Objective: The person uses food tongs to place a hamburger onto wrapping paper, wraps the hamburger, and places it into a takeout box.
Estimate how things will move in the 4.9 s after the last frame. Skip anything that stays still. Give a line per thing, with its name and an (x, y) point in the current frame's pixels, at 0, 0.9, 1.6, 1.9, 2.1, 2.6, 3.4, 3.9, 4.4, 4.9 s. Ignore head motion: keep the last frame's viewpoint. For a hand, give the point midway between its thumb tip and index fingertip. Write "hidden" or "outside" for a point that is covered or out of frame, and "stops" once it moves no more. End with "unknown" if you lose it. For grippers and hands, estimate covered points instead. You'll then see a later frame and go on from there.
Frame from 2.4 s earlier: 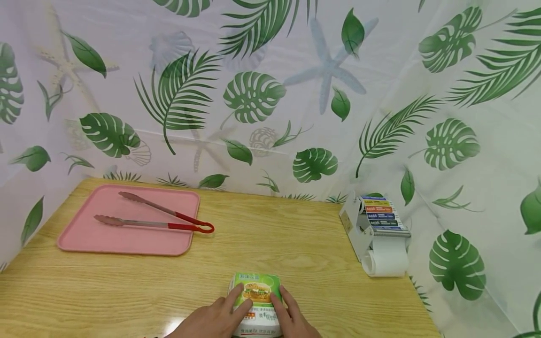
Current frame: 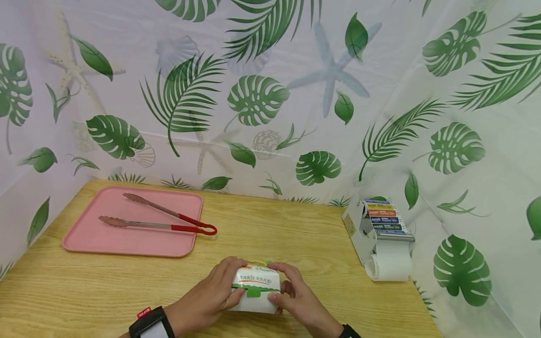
green and white burger takeout box: (256, 287) (254, 283) (255, 280) (256, 278) stops
left hand: (258, 267) (258, 262) (260, 263) (260, 261) (260, 260) (260, 259) (256, 254) (258, 256) (262, 265) (262, 265)
right hand: (277, 267) (269, 262) (268, 258) (268, 256) stops

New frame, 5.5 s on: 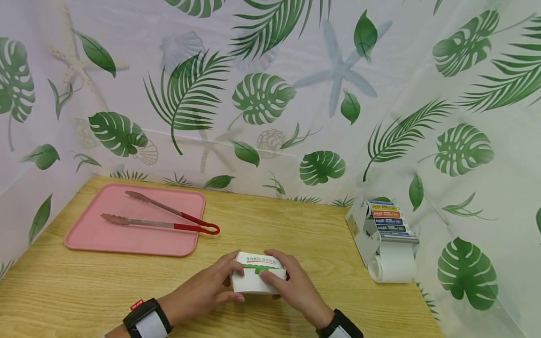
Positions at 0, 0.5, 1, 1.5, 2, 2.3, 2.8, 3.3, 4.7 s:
left hand: (254, 276) (251, 266) (254, 249) (255, 252) stops

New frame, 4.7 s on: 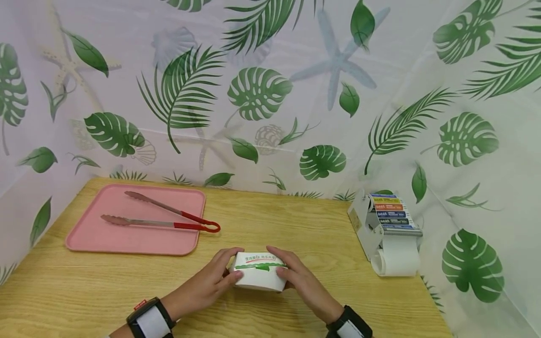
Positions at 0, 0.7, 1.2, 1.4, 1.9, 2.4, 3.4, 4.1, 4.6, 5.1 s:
green and white burger takeout box: (260, 270) (259, 271) (259, 271) (258, 270) (258, 270) (258, 273) (258, 275) (257, 283) (258, 286) (257, 287)
left hand: (256, 253) (255, 253) (254, 252) (254, 252) (254, 252) (255, 254) (254, 251) (258, 268) (258, 274) (259, 275)
right hand: (279, 247) (279, 249) (282, 248) (283, 249) (276, 250) (276, 254) (271, 269) (272, 276) (274, 279) (281, 272)

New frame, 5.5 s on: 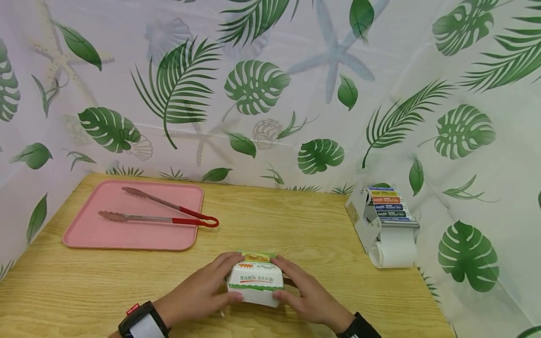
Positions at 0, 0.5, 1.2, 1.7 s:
left hand: (256, 266) (257, 267) (257, 286) (256, 283)
right hand: (280, 265) (276, 269) (268, 281) (265, 279)

